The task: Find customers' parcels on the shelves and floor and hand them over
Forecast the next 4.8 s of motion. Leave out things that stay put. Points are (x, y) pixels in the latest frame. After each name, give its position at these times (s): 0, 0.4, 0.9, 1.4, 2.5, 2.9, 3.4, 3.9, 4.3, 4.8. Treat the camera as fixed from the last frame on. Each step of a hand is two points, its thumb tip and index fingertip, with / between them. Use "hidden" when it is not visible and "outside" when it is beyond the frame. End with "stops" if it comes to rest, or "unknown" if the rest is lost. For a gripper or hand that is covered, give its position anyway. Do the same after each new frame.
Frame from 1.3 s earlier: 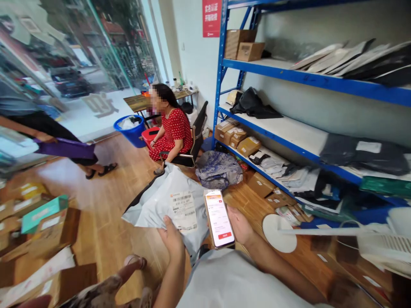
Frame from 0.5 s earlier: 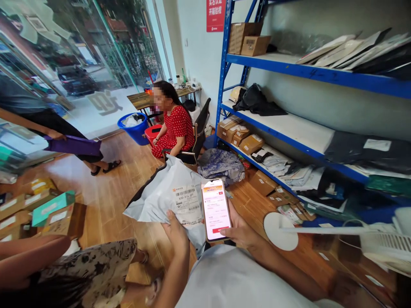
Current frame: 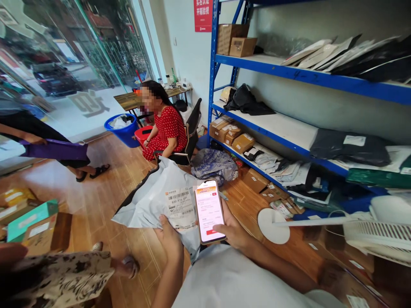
light grey plastic mailer bag: (164, 201) (163, 202) (164, 201) (166, 203) (167, 196) (163, 194) (167, 193) (165, 195) (165, 195) (162, 197)
smartphone: (209, 212) (210, 213) (211, 212) (215, 212) (220, 197) (212, 196) (212, 196) (216, 195) (212, 197) (206, 200)
left hand: (162, 215)/(158, 210) (163, 216)/(159, 209) (163, 216)/(158, 209) (163, 215)/(161, 209) (153, 204)/(153, 200) (156, 204)/(158, 201) (164, 204)/(163, 199) (162, 205)/(161, 202) (162, 205)/(159, 201) (157, 208)/(157, 204)
right hand: (212, 227)/(213, 194) (214, 228)/(212, 198) (215, 228)/(214, 198) (211, 218)/(217, 198) (224, 196)/(225, 184) (216, 211)/(215, 183) (216, 209)/(215, 184) (219, 206)/(220, 183) (216, 211)/(216, 186) (211, 213)/(210, 188)

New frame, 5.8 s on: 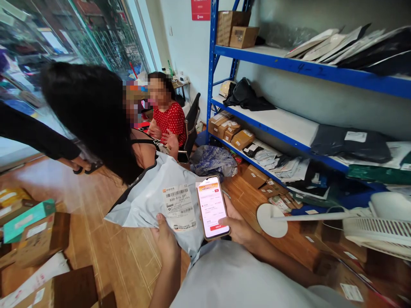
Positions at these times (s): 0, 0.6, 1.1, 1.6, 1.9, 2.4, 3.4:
smartphone: (213, 208) (214, 210) (214, 214) (218, 216) (215, 216) (212, 216) (218, 212)
left hand: (161, 214)/(155, 207) (160, 216)/(156, 209) (160, 220)/(155, 213) (162, 221)/(158, 213) (161, 222)/(155, 213) (156, 221)/(151, 214) (159, 221)/(153, 214)
right hand: (219, 223)/(215, 193) (219, 225)/(216, 193) (221, 237)/(217, 197) (222, 242)/(219, 200) (220, 241)/(218, 199) (215, 242)/(215, 199) (221, 223)/(221, 197)

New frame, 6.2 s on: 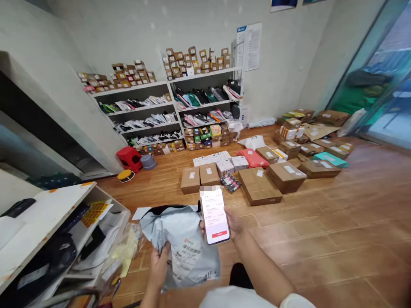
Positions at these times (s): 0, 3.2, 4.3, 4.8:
light grey plastic mailer bag: (180, 244) hidden hidden (144, 106)
smartphone: (215, 216) hidden hidden (147, 105)
black plastic parcel with blue and white label: hidden (144, 115) (134, 112) (142, 111)
left hand: (170, 239)/(167, 238) (145, 116)/(145, 117) (134, 112)/(133, 112) (138, 112)/(138, 111)

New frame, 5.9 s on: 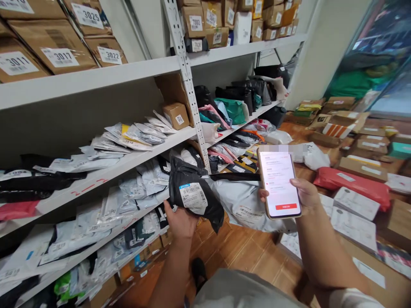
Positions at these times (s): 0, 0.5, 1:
light grey plastic mailer bag: (244, 204) (251, 208) hidden
smartphone: (279, 181) (281, 195) hidden
black plastic parcel with blue and white label: (195, 194) (200, 199) (207, 201)
left hand: (166, 200)/(185, 185) (175, 200)/(189, 189) (182, 204)/(193, 193)
right hand: (285, 183)/(263, 171) (287, 192)/(267, 186) unknown

